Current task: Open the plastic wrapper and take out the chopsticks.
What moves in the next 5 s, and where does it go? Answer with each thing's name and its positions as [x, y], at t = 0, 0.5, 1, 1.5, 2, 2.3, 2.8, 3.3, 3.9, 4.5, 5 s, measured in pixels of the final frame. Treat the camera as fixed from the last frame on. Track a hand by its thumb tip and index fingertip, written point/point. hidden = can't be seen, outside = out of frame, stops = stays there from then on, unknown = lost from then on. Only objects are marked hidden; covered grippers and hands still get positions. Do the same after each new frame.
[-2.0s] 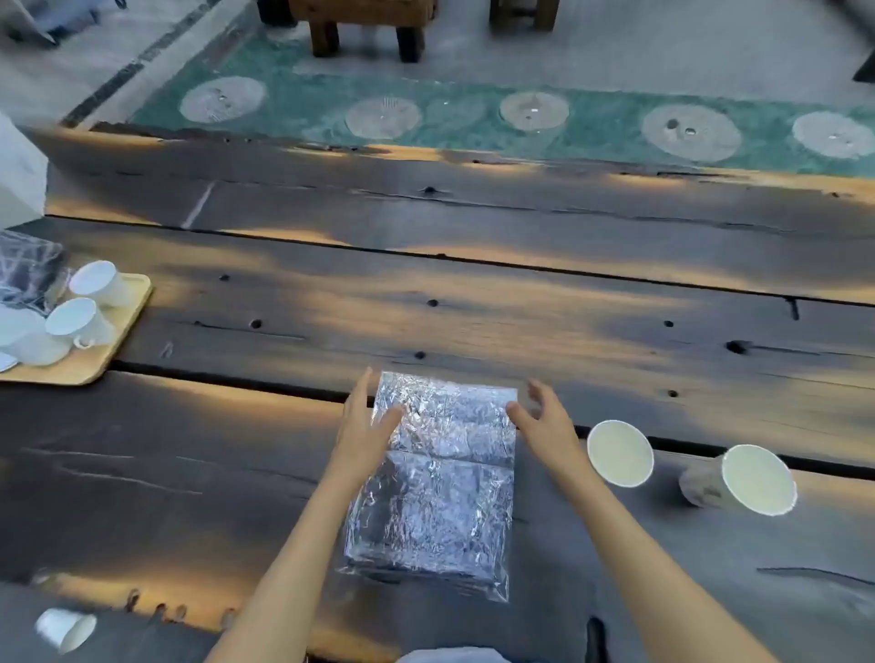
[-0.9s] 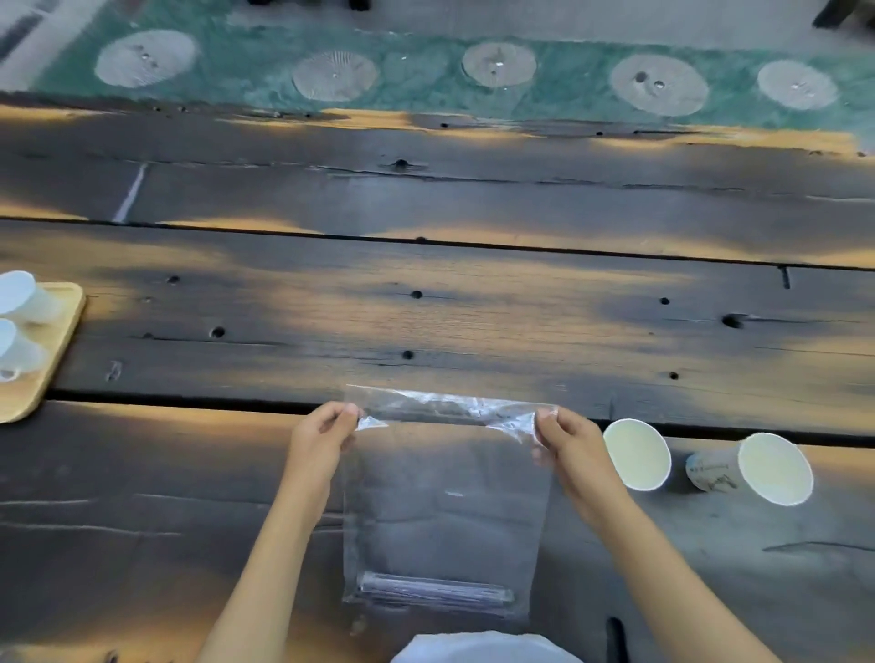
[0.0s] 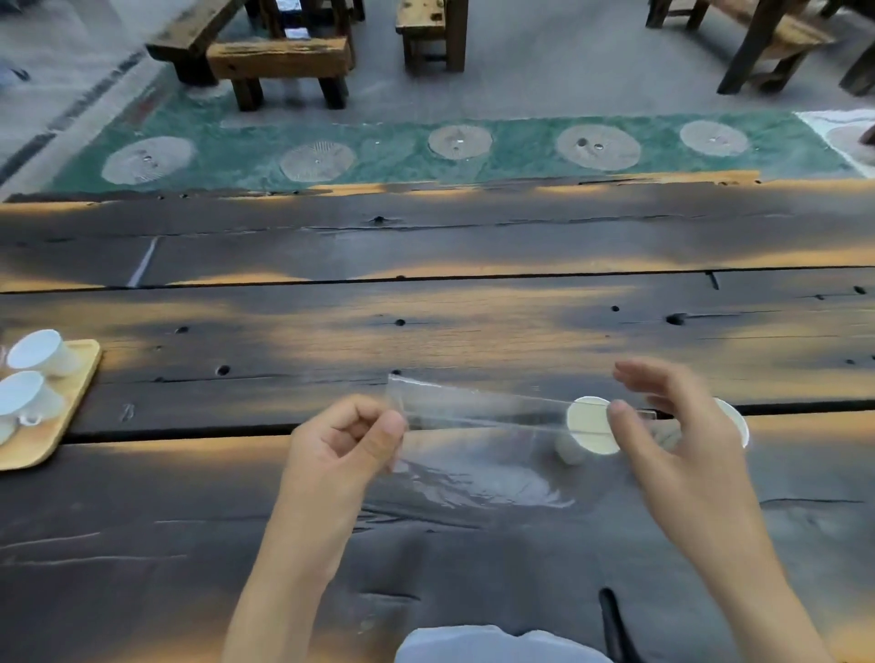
clear plastic wrapper bag: [499, 451] [526, 552] [514, 574] [516, 539] [504, 518] [502, 495] [510, 476] [510, 495] [501, 510] [494, 515] [507, 493]
left hand: [404, 417]/[403, 442] [444, 455]/[442, 456] [451, 466]/[451, 469] [476, 481]/[476, 478] [432, 446]/[430, 450] [417, 434]/[412, 398] [390, 424]/[384, 435] [425, 439]/[419, 410] [456, 426]/[449, 426] [460, 395]/[453, 416] [419, 362]/[421, 349]
right hand: [614, 397]/[611, 363] [467, 410]/[456, 416] [452, 447]/[454, 461] [465, 418]/[461, 444] [580, 406]/[585, 438] [624, 476]/[586, 464] [601, 445]/[600, 473] [596, 436]/[609, 477] [556, 444]/[585, 492] [551, 451]/[567, 493] [566, 416]/[572, 454]

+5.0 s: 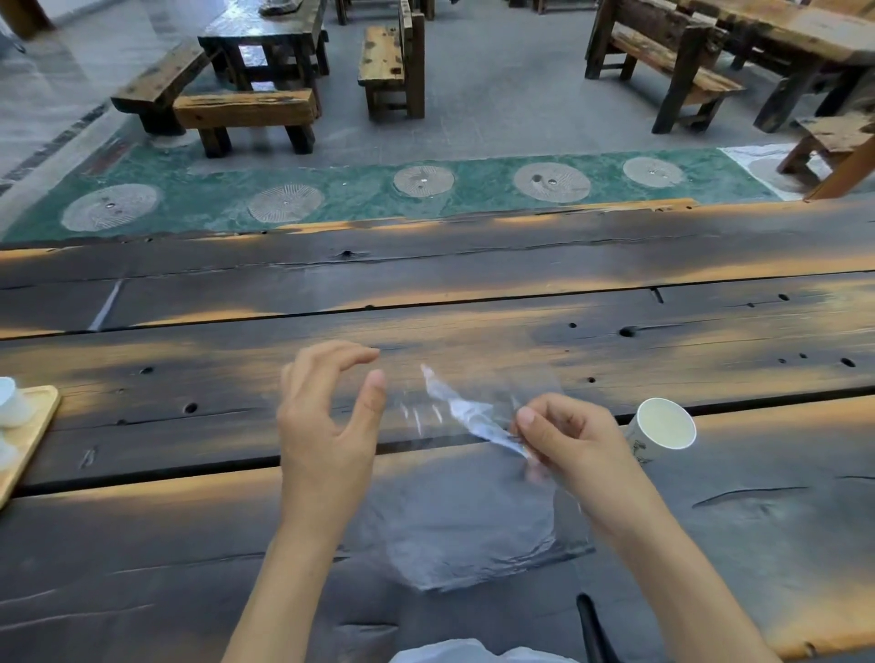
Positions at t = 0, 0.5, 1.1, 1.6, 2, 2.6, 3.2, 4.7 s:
clear plastic wrapper bag: [465, 485] [458, 328] [501, 392] [498, 417] [489, 436] [466, 443] [465, 459] [549, 526]
bunch of bare black chopsticks: hidden [434, 460] [377, 467] [352, 470] [332, 467] [327, 466] [342, 474] [398, 481]
bunch of clear-sleeved chopsticks: hidden [437, 460] [383, 467] [359, 469] [339, 466] [334, 466] [349, 474] [403, 483]
left hand: [378, 369]/[379, 358] [417, 439]/[408, 440] [384, 452]/[389, 447] [367, 459]/[368, 452] [354, 458]/[353, 447] [348, 454]/[345, 445] [356, 461]/[361, 461] [397, 444]/[419, 448]
right hand: [515, 412]/[520, 444] [512, 364]/[510, 372] [693, 342]/[652, 321] [613, 335]/[607, 275] [613, 355]/[587, 316] [582, 369]/[586, 379] [604, 391]/[606, 400] [422, 455]/[417, 434]

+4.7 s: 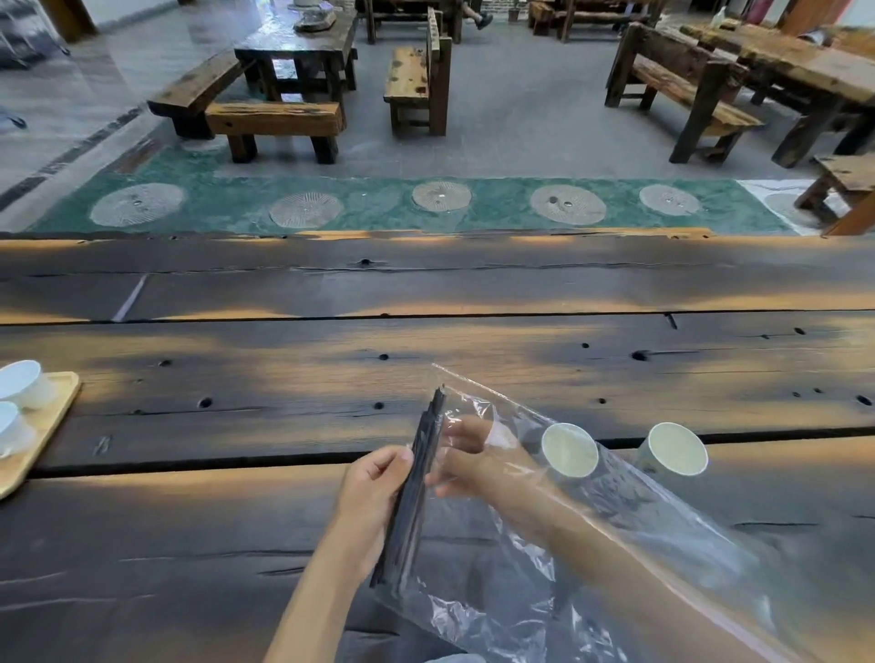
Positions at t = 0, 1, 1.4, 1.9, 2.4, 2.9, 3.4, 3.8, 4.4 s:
clear plastic wrapper bag: [561, 540] [559, 541] [579, 530] [515, 555] [495, 552] [499, 556] [499, 552] [480, 551] [514, 528]
bunch of bare black chopsticks: [412, 485] [443, 483] [450, 477] [454, 490] [459, 502] [462, 504] [466, 517] [459, 523] [490, 467]
bunch of clear-sleeved chopsticks: [417, 488] [447, 485] [454, 480] [458, 492] [462, 504] [466, 507] [470, 518] [462, 524] [492, 471]
left hand: [413, 449]/[434, 454] [432, 461]/[448, 473] [454, 478]/[456, 466] [406, 469]/[417, 491] [399, 462]/[414, 496] [406, 450]/[420, 479] [414, 451]/[417, 491] [388, 464]/[405, 493] [406, 481]/[406, 499]
right hand: [438, 461]/[433, 440] [435, 451]/[449, 467] [449, 442]/[459, 465] unknown

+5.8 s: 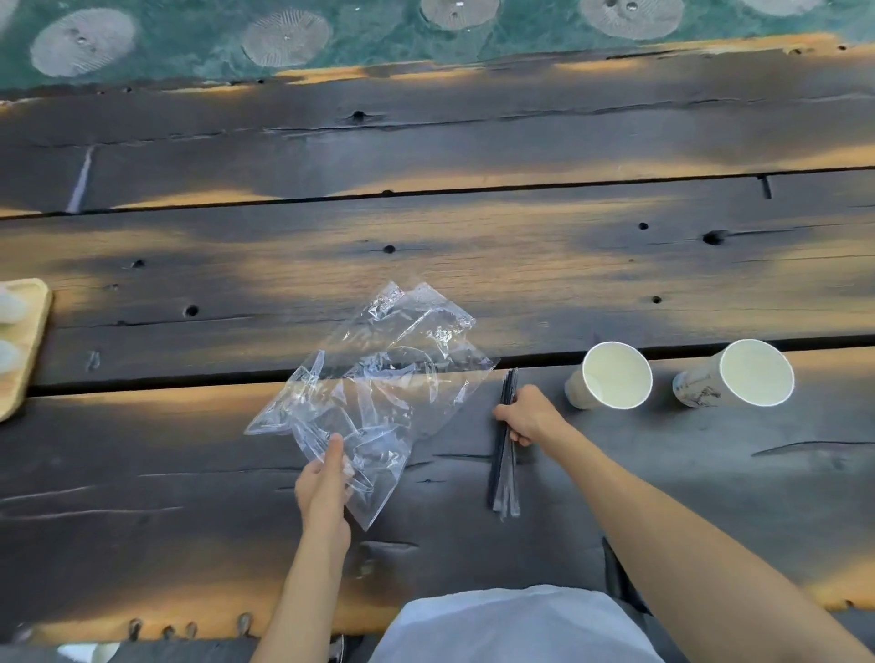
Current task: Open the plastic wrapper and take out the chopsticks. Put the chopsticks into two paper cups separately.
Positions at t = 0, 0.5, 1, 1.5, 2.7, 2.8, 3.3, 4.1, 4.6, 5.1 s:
clear plastic wrapper bag: [376, 390] [376, 389] [329, 346] stops
bunch of bare black chopsticks: [500, 440] [474, 447] [439, 450] [433, 437] [470, 446] [467, 448] [453, 449] [430, 450] [477, 462] [522, 417]
left hand: [339, 436]/[343, 461] [326, 435]/[288, 447] [430, 438]/[432, 425] [454, 426]/[420, 422] [478, 445]/[474, 450] [469, 445]/[471, 454] [461, 438]/[461, 446] [442, 429]/[453, 439] [489, 418]/[502, 464] [507, 424]/[518, 463]
right hand: [501, 414]/[508, 418] [531, 419]/[527, 427] [540, 455]/[530, 456] [536, 450]/[520, 448] [514, 433]/[510, 437] [517, 434]/[512, 439] [515, 433]/[508, 439] [460, 422]/[465, 431] [488, 420]/[480, 418] [538, 387]/[537, 390]

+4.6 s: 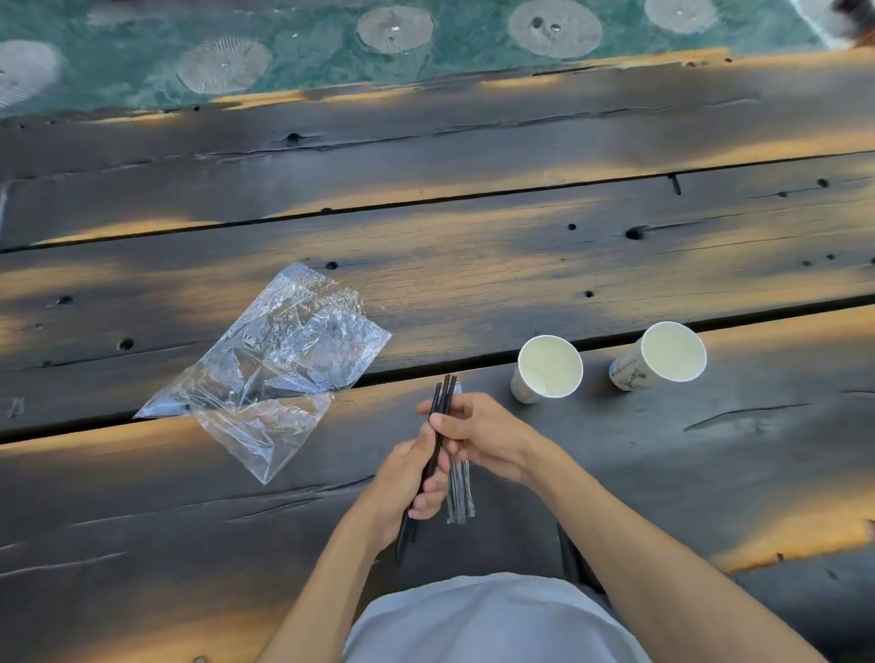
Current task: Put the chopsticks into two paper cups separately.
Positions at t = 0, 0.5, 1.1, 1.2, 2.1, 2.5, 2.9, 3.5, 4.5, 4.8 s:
bunch of bare black chopsticks: [427, 465] [467, 417] [573, 371] [608, 359] [572, 366] stops
bunch of clear-sleeved chopsticks: [459, 465] [459, 465] [459, 465] [459, 465] [459, 465] [459, 465] [455, 452] [455, 453] [790, 362] [721, 353]
left hand: [430, 419]/[445, 462] [445, 423]/[460, 460] [435, 426]/[433, 420] [433, 434]/[406, 411] [425, 476]/[393, 421] [425, 475]/[393, 420] [424, 474]/[393, 419] [423, 474]/[393, 420] [507, 480]/[489, 405] [508, 479]/[491, 403]
right hand: [429, 421]/[422, 421] [472, 384]/[472, 387] [577, 358]/[578, 360] [610, 349]/[613, 352] [586, 353]/[582, 356] [606, 347]/[601, 336] [463, 432]/[467, 432] [456, 432]/[457, 431] [775, 351]/[773, 350] [703, 352]/[704, 347]

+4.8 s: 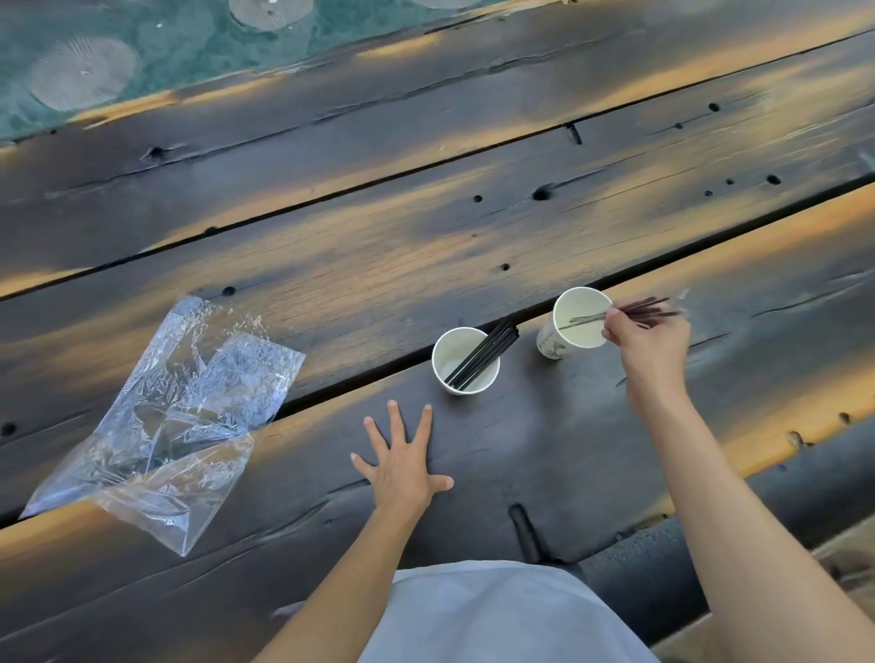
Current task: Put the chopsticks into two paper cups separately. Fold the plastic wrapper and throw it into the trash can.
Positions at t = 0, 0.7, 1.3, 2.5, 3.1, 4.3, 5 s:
clear plastic wrapper bag: [175, 421] [175, 421] [175, 421] [302, 402] [325, 408] [326, 466] [339, 452]
bunch of clear-sleeved chopsticks: [625, 314] [606, 321] [604, 335] stops
left hand: [453, 477]/[423, 404] [433, 457]/[404, 411] [158, 554]/[199, 543] [234, 519]/[249, 527] [274, 543]/[277, 550] [314, 327]/[307, 339] [299, 325]/[305, 321]
right hand: [610, 315]/[608, 312] [621, 299]/[639, 262] [315, 443]/[300, 447] [390, 465]/[383, 480] [426, 453]/[424, 455] [441, 484]/[440, 488] [468, 478]/[466, 484]

